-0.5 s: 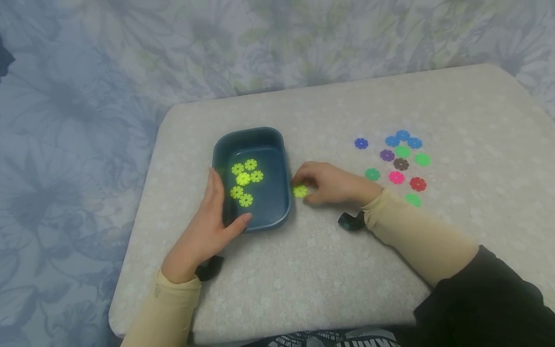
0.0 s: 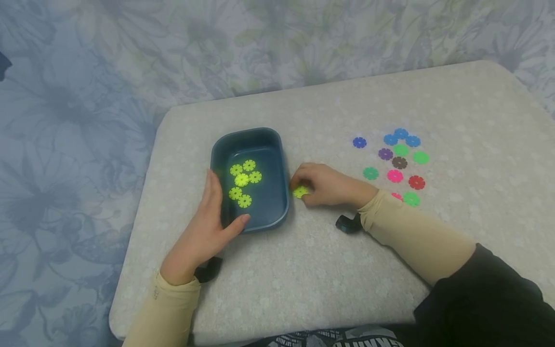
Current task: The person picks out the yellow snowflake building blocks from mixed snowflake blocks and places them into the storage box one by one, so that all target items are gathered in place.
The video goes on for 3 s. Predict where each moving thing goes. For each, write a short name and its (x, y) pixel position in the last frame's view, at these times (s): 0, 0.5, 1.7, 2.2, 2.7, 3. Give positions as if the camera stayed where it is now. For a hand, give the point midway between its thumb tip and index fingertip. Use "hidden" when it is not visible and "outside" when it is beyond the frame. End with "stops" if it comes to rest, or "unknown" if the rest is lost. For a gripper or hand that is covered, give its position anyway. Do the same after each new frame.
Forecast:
yellow snowflake block: (301, 192) (303, 192) (309, 194) (314, 178) (316, 172) (304, 153)
right hand: (290, 194) (295, 194) (300, 196) (307, 179) (310, 171) (295, 154)

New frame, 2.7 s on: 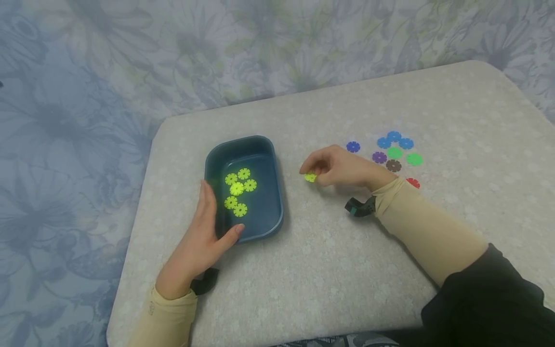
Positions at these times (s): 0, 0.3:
yellow snowflake block: (310, 177) (297, 160)
right hand: (304, 177) (289, 161)

